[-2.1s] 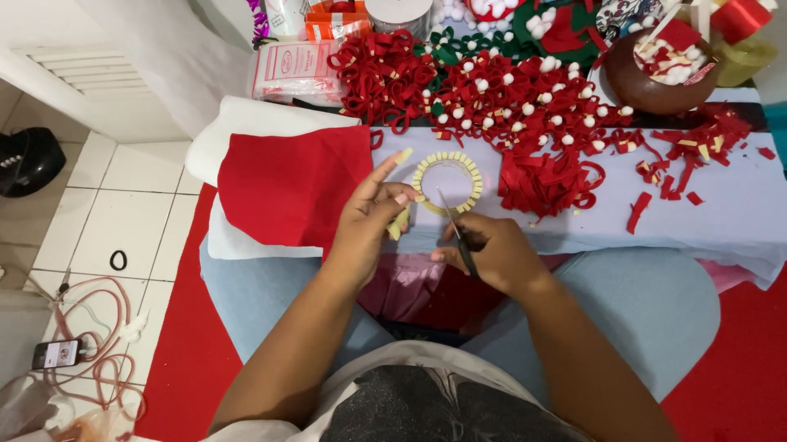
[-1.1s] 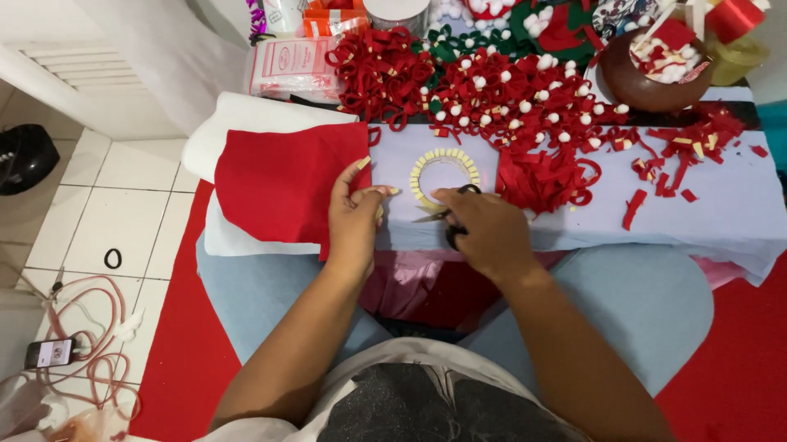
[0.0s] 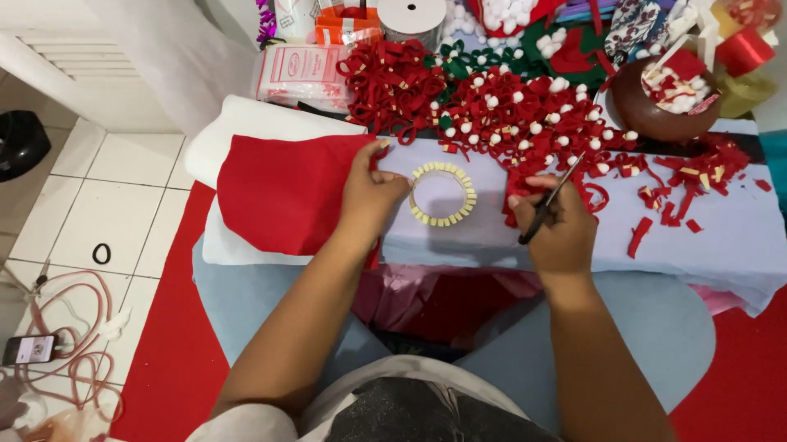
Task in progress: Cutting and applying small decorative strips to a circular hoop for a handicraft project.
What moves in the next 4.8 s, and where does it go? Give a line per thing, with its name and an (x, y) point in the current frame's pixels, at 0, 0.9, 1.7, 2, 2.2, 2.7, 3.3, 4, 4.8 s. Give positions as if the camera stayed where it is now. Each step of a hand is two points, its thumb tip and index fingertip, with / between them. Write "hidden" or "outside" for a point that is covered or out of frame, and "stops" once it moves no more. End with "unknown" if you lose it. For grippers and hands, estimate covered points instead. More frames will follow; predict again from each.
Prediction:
black-handled scissors: (546, 205) (543, 202) (536, 204) (506, 227) (480, 234) (478, 241) (473, 234) (468, 230) (467, 230)
wide strip of yellow tape: hidden hidden hidden (382, 197) (399, 226) (415, 240) stops
small piece of yellow tape: (384, 144) (381, 130) (391, 129) (395, 129) (429, 174) (452, 193) stops
left hand: (408, 183)/(384, 144) (411, 176)/(379, 132) (410, 174)/(368, 121) (392, 161)/(394, 124) (404, 189)/(423, 169) (422, 205)/(445, 189) (422, 205)/(445, 188) (421, 205)/(442, 188) (420, 207)/(439, 191)
right hand: (507, 200)/(528, 185) (510, 197)/(525, 183) (504, 199)/(520, 185) (476, 230)/(485, 207) (457, 257)/(460, 234) (456, 262)/(460, 237) (451, 252)/(463, 230) (451, 246)/(467, 227) (448, 246)/(466, 227)

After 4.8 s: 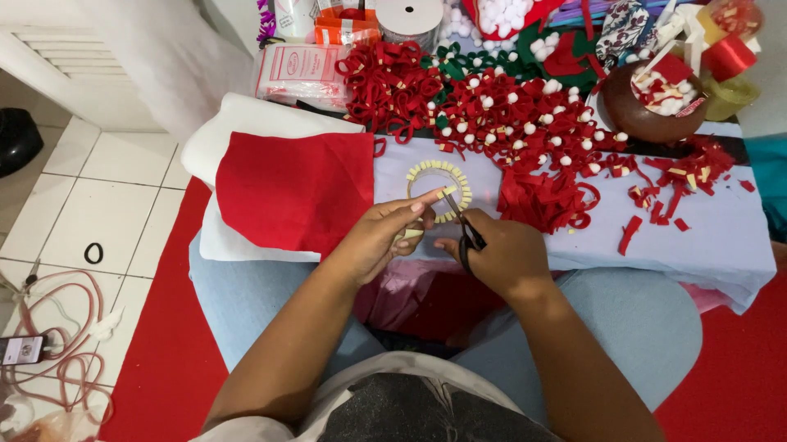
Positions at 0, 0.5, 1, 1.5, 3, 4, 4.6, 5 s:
black-handled scissors: (464, 228) (463, 226) (460, 222) (464, 220) (425, 270) stops
left hand: (418, 205)/(437, 190) (419, 206)/(435, 187) (419, 203)/(435, 184) (416, 200)/(429, 181) (406, 183)/(376, 120) (408, 182)/(395, 102) (409, 183)/(400, 106) (409, 179)/(398, 111)
right hand: (445, 244)/(463, 226) (447, 236)/(467, 221) (466, 236)/(467, 209) (447, 230)/(467, 216) (425, 281)/(429, 260) (421, 286)/(435, 271) stops

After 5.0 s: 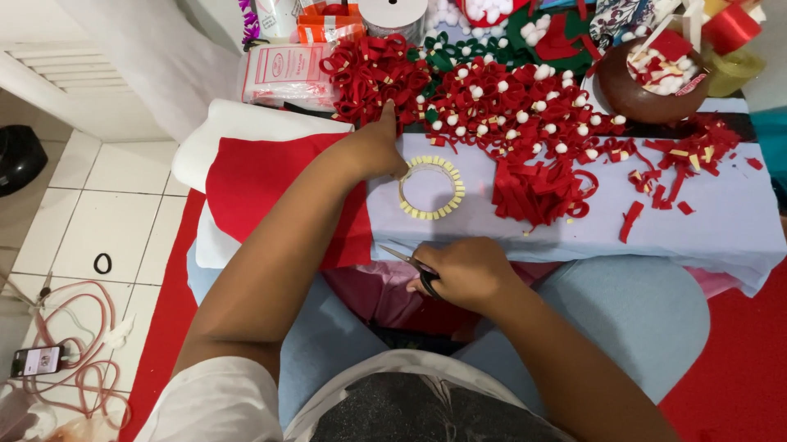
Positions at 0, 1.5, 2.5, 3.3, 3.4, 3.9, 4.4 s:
black-handled scissors: (419, 266) (442, 246) (427, 216) (423, 215) (423, 213) (457, 217) (459, 224)
left hand: (398, 175)/(384, 106) (390, 171)/(365, 132) (390, 176)/(359, 134) (387, 176)/(354, 134) (388, 178)/(354, 135) (380, 163)/(353, 132) (395, 176)/(409, 161)
right hand: (417, 278)/(429, 265) (432, 263)/(440, 242) (437, 216)/(416, 190) (435, 214)/(419, 166) (437, 212)/(421, 164) (444, 239)/(449, 179) (435, 244)/(443, 220)

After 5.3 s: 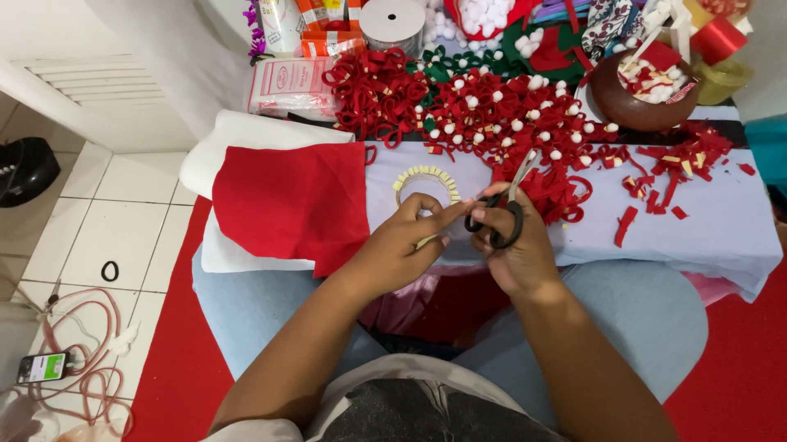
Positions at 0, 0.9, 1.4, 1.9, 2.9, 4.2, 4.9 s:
black-handled scissors: (505, 206) (502, 207) (503, 222) (496, 228) (577, 206) (557, 208) (543, 210)
small piece of yellow tape: hidden hidden (453, 212) (408, 198) (398, 187) hidden hidden
left hand: (444, 237)/(465, 204) (445, 216)/(450, 199) (449, 223)/(446, 211) (396, 201)/(403, 199) (388, 190)/(386, 199) (399, 197)/(384, 197) (372, 173)/(373, 163)
right hand: (474, 212)/(489, 194) (469, 217)/(487, 199) (459, 224)/(487, 212) (454, 235)/(473, 218) (546, 201)/(556, 187) (519, 205)/(533, 199) (506, 216)/(518, 204)

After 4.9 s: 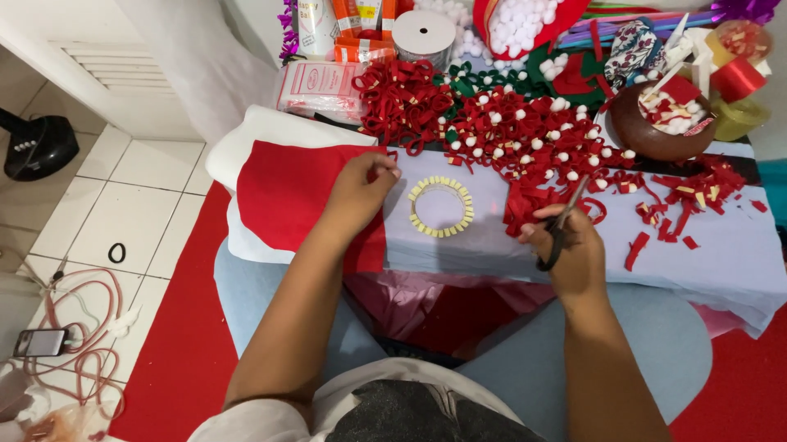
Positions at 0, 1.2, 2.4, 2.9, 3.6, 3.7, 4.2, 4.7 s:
black-handled scissors: (561, 225) (508, 266) (510, 251) (492, 272) (491, 278) stops
wide strip of yellow tape: hidden (474, 257) (469, 257) (442, 237) (455, 261) stops
left hand: (394, 176)/(396, 166) (477, 262)/(482, 222) (464, 265)/(474, 243) (438, 246)/(446, 226) (448, 265)/(461, 246) stops
right hand: (523, 227)/(536, 217) (484, 247)/(492, 249) (478, 241)/(500, 230) (479, 297)/(484, 279) stops

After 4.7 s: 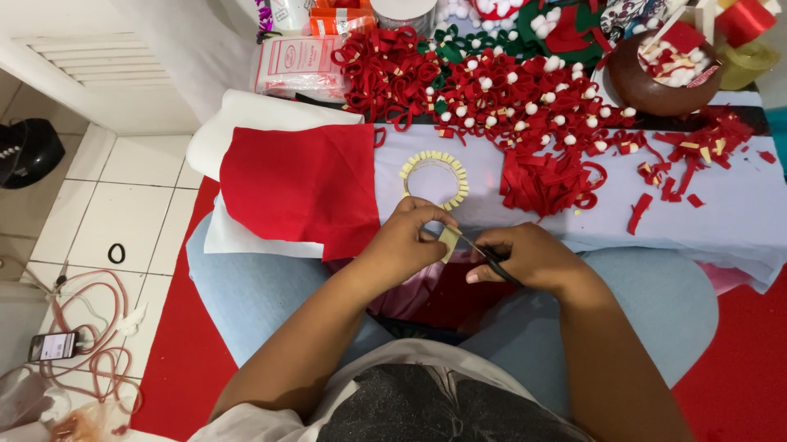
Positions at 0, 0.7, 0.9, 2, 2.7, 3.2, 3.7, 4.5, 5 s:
black-handled scissors: (486, 255) (486, 256) (487, 248) (486, 259) (485, 258) (485, 258) (480, 253) (485, 269) (467, 280)
wide strip of yellow tape: (449, 242) (447, 242) (443, 241) (450, 238) (449, 238) (449, 238) (446, 236) (438, 200) (424, 223)
thin sliver of yellow tape: hidden hidden hidden hidden hidden hidden (454, 225) (452, 237) (435, 255)
left hand: (442, 249)/(452, 228) (439, 249)/(451, 222) (435, 245)/(450, 209) (446, 248)/(449, 195) (447, 248)/(449, 195) (446, 248)/(449, 195) (444, 244)/(445, 190) (444, 232)/(442, 164) (427, 249)/(427, 179)
right hand: (469, 277)/(475, 260) (473, 274)/(475, 259) (477, 273)/(481, 255) (468, 280)/(474, 260) (470, 281)/(473, 260) (470, 277)/(476, 259) (465, 279)/(476, 258) (463, 296)/(466, 269) (449, 313)/(445, 280)

